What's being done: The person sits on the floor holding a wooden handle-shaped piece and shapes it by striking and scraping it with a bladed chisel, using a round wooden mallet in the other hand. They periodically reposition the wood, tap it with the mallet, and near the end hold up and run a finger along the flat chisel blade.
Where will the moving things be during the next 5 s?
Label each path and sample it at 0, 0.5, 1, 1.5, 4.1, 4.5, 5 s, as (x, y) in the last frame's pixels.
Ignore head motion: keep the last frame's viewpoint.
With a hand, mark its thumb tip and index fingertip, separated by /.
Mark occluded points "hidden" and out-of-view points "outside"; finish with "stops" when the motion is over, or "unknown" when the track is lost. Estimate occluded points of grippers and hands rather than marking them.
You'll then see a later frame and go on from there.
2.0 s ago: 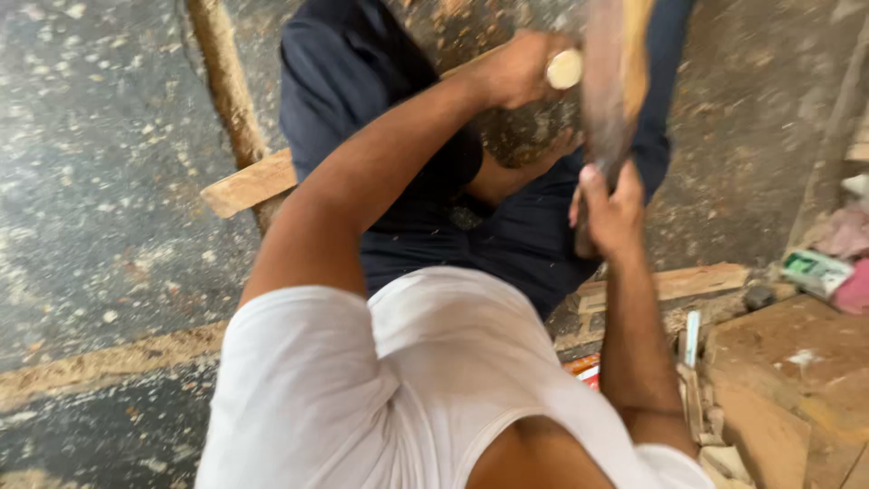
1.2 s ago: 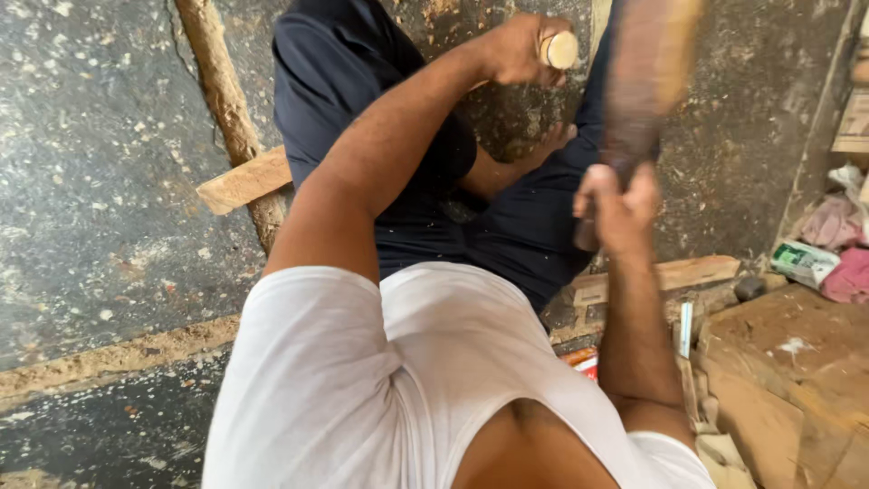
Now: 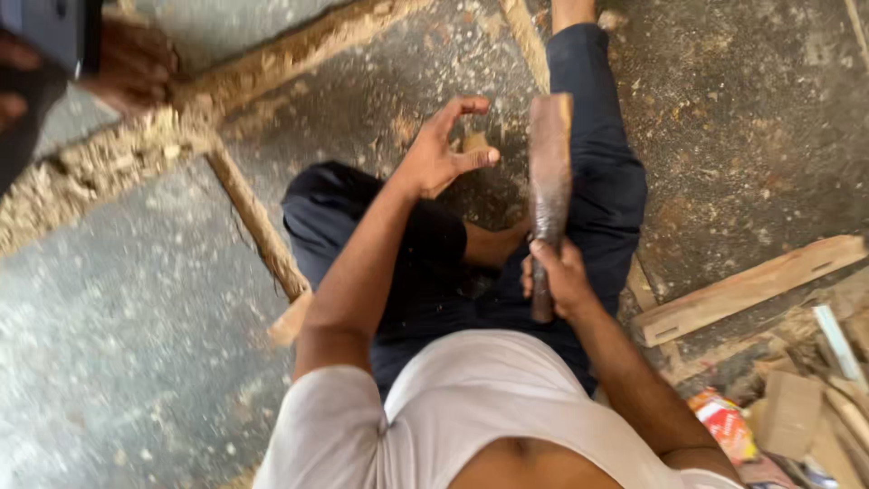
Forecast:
wooden club mallet: (549, 190) (505, 212) (496, 224) (487, 216) (594, 173) (503, 152) (524, 171)
wooden-handled chisel: (474, 144) (439, 178) (476, 124) (461, 161) (461, 135) hidden hidden
left hand: (503, 147)/(494, 112) (442, 186)/(441, 190) (523, 146)/(497, 150) (475, 188)/(466, 183) (488, 131)/(488, 130) (497, 147)/(498, 133) (489, 153)/(493, 140)
right hand: (535, 237)/(535, 235) (499, 242)/(490, 250) (487, 245)/(477, 257) (478, 242)/(471, 256) (583, 220)/(575, 209) (527, 210)/(546, 165) (534, 223)/(568, 175)

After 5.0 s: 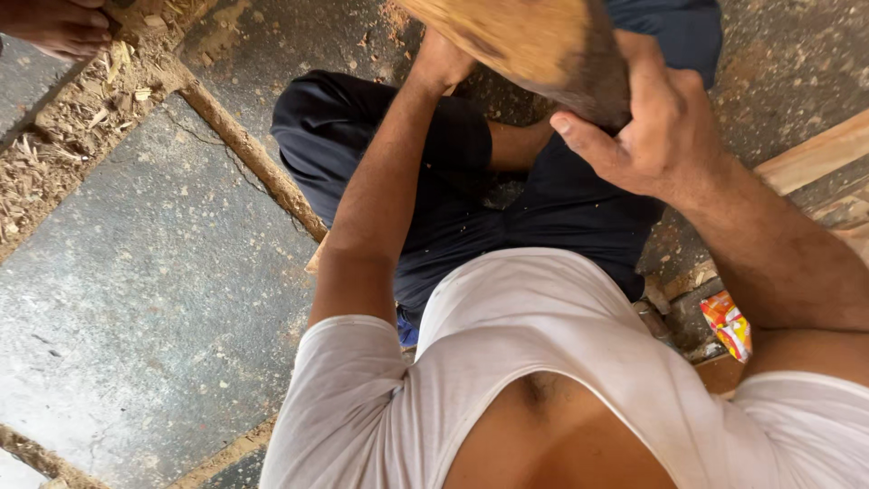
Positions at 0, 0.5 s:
wooden club mallet: (543, 48) outside
left hand: (498, 31)/(502, 11) (483, 26)/outside

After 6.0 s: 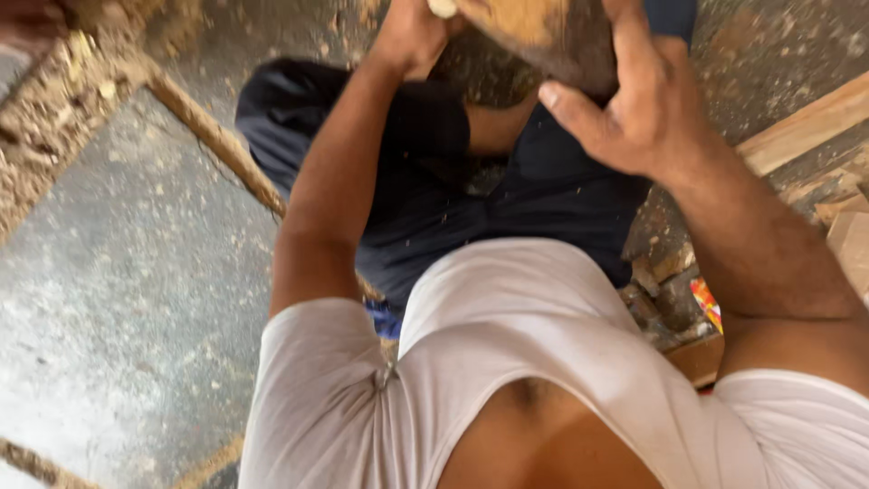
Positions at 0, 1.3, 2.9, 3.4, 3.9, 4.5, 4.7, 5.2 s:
wooden club mallet: (557, 34) (729, 27) (501, 42) (764, 70) (731, 66) (732, 75) stops
wooden-handled chisel: (440, 8) (506, 57) hidden hidden hidden (513, 30) (562, 30) outside
wooden plank with mortise slot: hidden (421, 49) (421, 49) (421, 49) (421, 49) (421, 49) (421, 49) (363, 31)
left hand: (471, 17)/(471, 4) (536, 88)/(549, 43) (462, 32)/(458, 5) unknown
right hand: (565, 97)/outside (686, 118)/(705, 96) (558, 113)/(584, 57) (720, 119)/(743, 110) (717, 81)/(773, 48) (506, 82)/(521, 42) (550, 62)/(558, 28) outside

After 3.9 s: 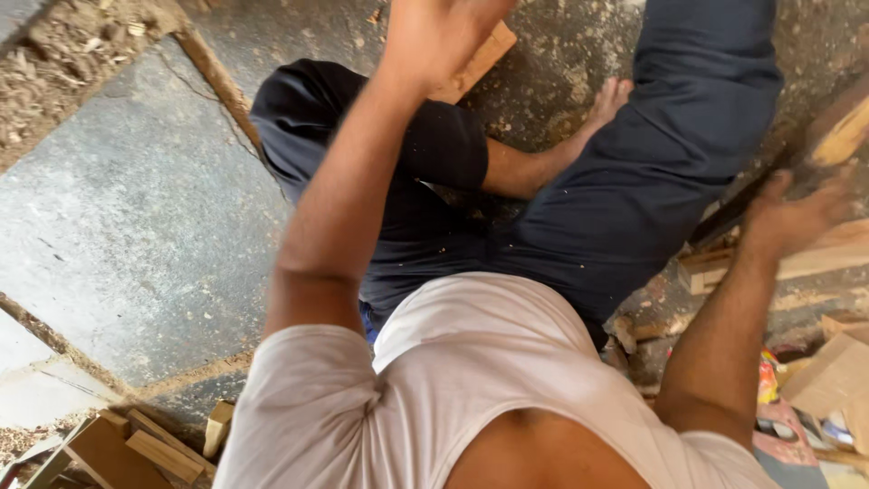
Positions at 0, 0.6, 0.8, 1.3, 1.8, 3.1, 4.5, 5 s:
wooden club mallet: (801, 156) (789, 195) stops
wooden-handled chisel: hidden (569, 74) (622, 87) outside hidden hidden (616, 4) (649, 60)
wooden plank with mortise slot: (468, 68) (468, 68) (468, 68) (403, 40) (448, 51) (325, 219) (460, 51) (460, 51)
left hand: (497, 5)/(483, 15) (299, 179)/(256, 159) (327, 198)/(301, 175) (289, 182)/(326, 214) (334, 209)/(307, 184) (345, 175)/(330, 147) unknown
right hand: (780, 168)/(855, 153) (544, 127)/(574, 87) (598, 118)/(620, 80) outside outside (560, 26)/outside (575, 24)/(594, 2) (583, 69)/(600, 85)

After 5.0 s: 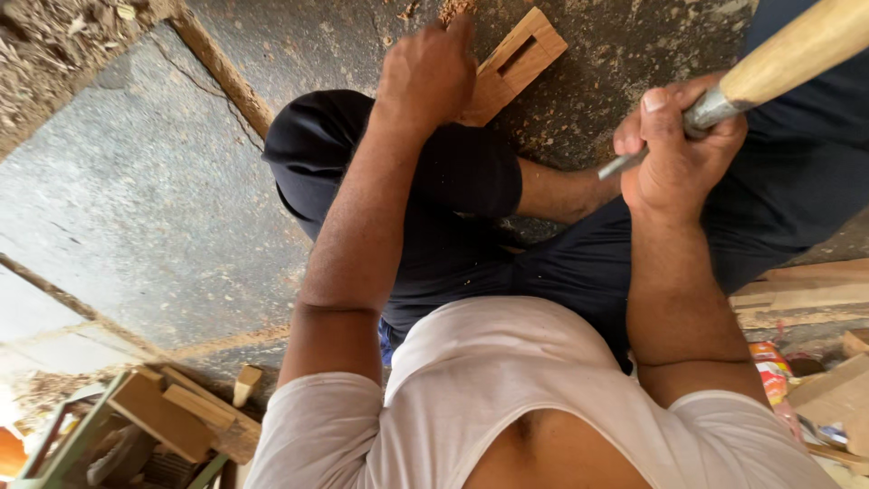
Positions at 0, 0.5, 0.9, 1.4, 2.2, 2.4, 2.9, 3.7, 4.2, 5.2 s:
wooden club mallet: (862, 244) (862, 244) (862, 244) (862, 244) (862, 244) (862, 244) (862, 244) (862, 244) (862, 244) (819, 291)
wooden-handled chisel: (740, 90) (678, 54) outside outside outside outside outside (499, 7) outside (442, 61)
left hand: (455, 58)/(457, 37) (485, 71)/(459, 43) (490, 53)/(463, 10) (523, 54)/(467, 30) (507, 43)/outside (509, 30)/outside outside outside outside (512, 59)/(476, 37)
right hand: (656, 89)/(672, 109) (623, 60)/(633, 69) (625, 6)/(638, 14) (564, 11)/(584, 10) outside outside (535, 18)/outside (526, 75)/(545, 24) unknown

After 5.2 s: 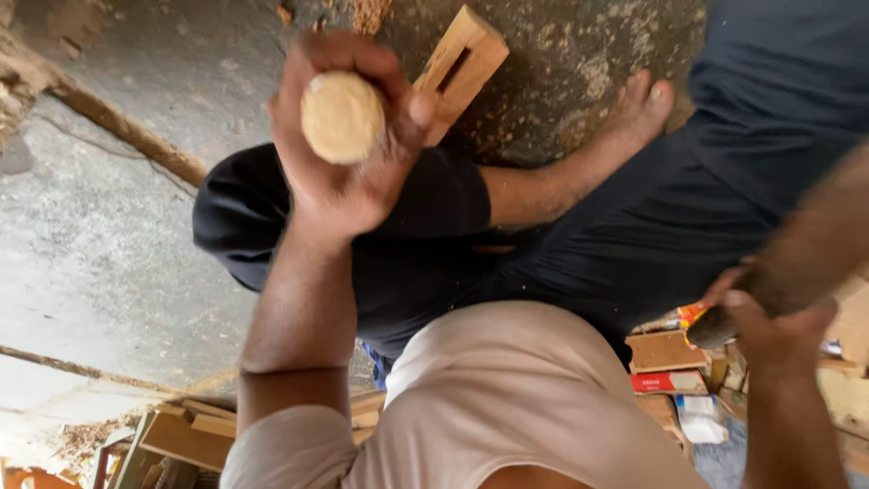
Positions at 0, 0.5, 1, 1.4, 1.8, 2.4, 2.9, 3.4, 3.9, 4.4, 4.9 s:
wooden club mallet: (808, 251) (770, 204) outside (708, 357) (625, 314) (756, 349) (602, 107) (566, 107) (557, 141) (554, 142) outside
wooden-handled chisel: (345, 120) (363, 110) (458, 49) (449, 16) outside outside outside (391, 111) (373, 50) (370, 72) (496, 72)
left hand: (427, 100)/(379, 79) (460, 102)/(415, 86) (522, 69)/(498, 57) (493, 44)/(486, 6) (503, 24)/outside outside outside (452, 70)/(444, 47) (464, 55)/(442, 54) (470, 73)/(436, 65) (532, 90)/(519, 69)
right hand: (730, 296)/(743, 276) (695, 265)/(720, 251) (727, 247)/(734, 188) (594, 226)/(661, 129) (575, 218)/(664, 133) (675, 236)/(844, 133) (587, 120)/(596, 82) (547, 96)/(530, 97) (531, 148)/(516, 156) (524, 187)/(519, 182) (648, 233)/(669, 187)

